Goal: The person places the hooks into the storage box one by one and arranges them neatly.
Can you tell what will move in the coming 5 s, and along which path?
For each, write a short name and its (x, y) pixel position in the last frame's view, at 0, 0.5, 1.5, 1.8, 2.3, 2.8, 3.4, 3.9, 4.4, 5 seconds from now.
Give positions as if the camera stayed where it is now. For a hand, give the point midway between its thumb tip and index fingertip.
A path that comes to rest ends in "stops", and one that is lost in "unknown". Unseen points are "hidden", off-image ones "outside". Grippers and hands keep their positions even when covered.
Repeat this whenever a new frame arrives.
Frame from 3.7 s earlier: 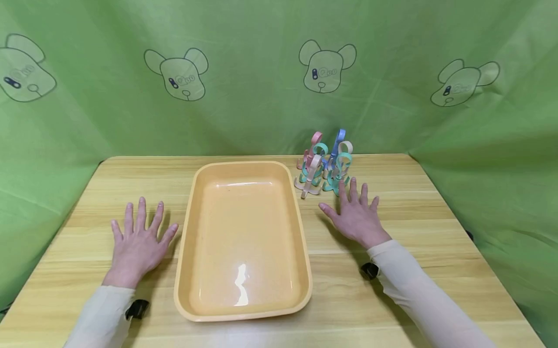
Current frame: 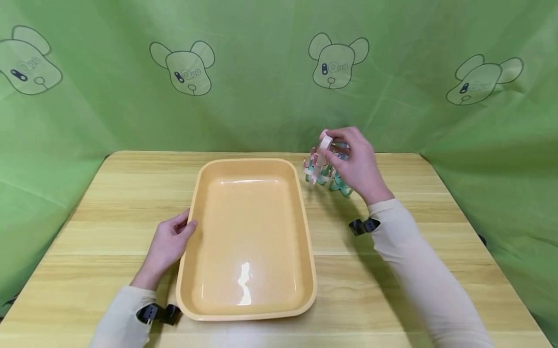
pale pink four-prong hook: (318, 161) (306, 155) (271, 166) (263, 169) (244, 172) (230, 182) stops
right hand: (337, 145) (324, 132) (284, 145) (274, 148) (253, 154) (239, 164) (240, 168) (248, 163) (260, 161) (275, 161)

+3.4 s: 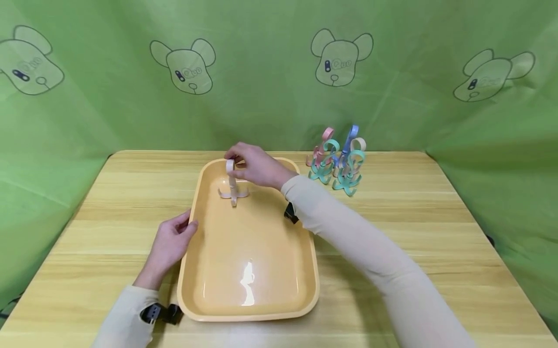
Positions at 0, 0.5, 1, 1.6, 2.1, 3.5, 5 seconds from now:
right hand: (242, 167) (250, 163) (262, 160) (277, 160) (299, 159) (371, 150) (370, 147)

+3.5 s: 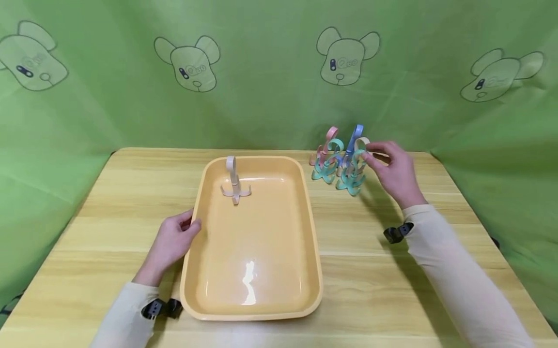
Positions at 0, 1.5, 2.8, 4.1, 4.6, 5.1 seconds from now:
teal four-prong hook: (352, 174) (353, 169) (318, 161) (277, 176) stops
right hand: (376, 150) (375, 147) (328, 137) (291, 155) (290, 159) (294, 157)

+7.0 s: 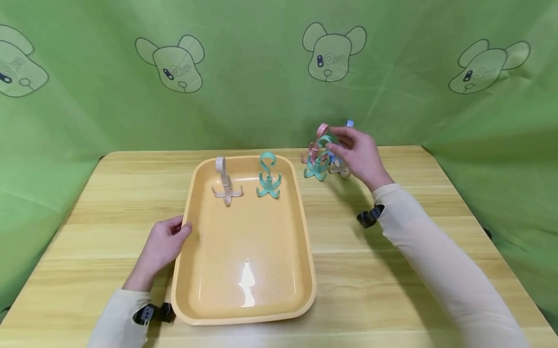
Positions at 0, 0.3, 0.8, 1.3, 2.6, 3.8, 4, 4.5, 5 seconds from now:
teal four-prong hook: (319, 160) (319, 160) (319, 159) (320, 161) (319, 166) (293, 177) (284, 184) (265, 192) (246, 206)
right hand: (342, 139) (339, 141) (339, 140) (340, 141) (335, 142) (304, 152) (294, 156) (272, 170) (255, 181)

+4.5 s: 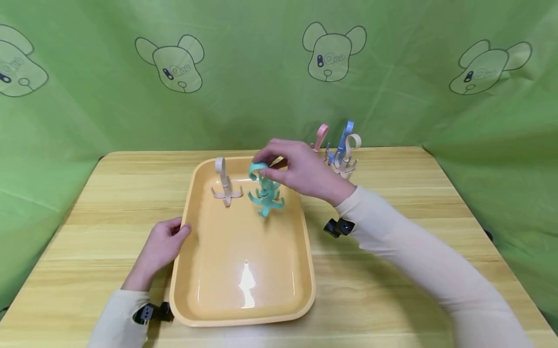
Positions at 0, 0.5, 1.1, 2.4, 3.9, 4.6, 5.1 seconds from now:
teal four-prong hook: (264, 192) (245, 206) (229, 213) stops
right hand: (271, 170) (254, 181) (240, 191) (249, 186) (326, 146) (355, 131) (369, 127)

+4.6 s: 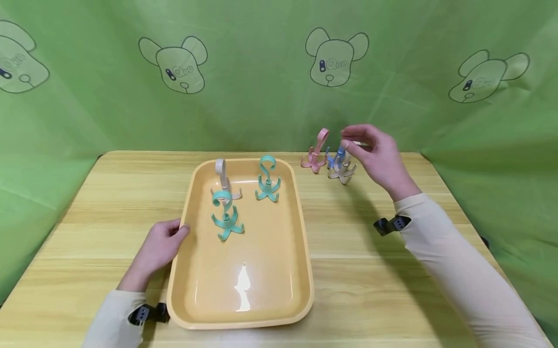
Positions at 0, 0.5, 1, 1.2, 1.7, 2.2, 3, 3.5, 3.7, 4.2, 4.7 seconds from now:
beige four-prong hook: (344, 165) (344, 165) (345, 164) (345, 164) (345, 164) (352, 165) (352, 173) (345, 181) (342, 182) (335, 185) (317, 185)
right hand: (355, 136) (369, 132) (368, 140) (366, 141) (368, 143) (376, 142) (377, 147) (369, 154) (367, 155) (357, 158) (338, 160)

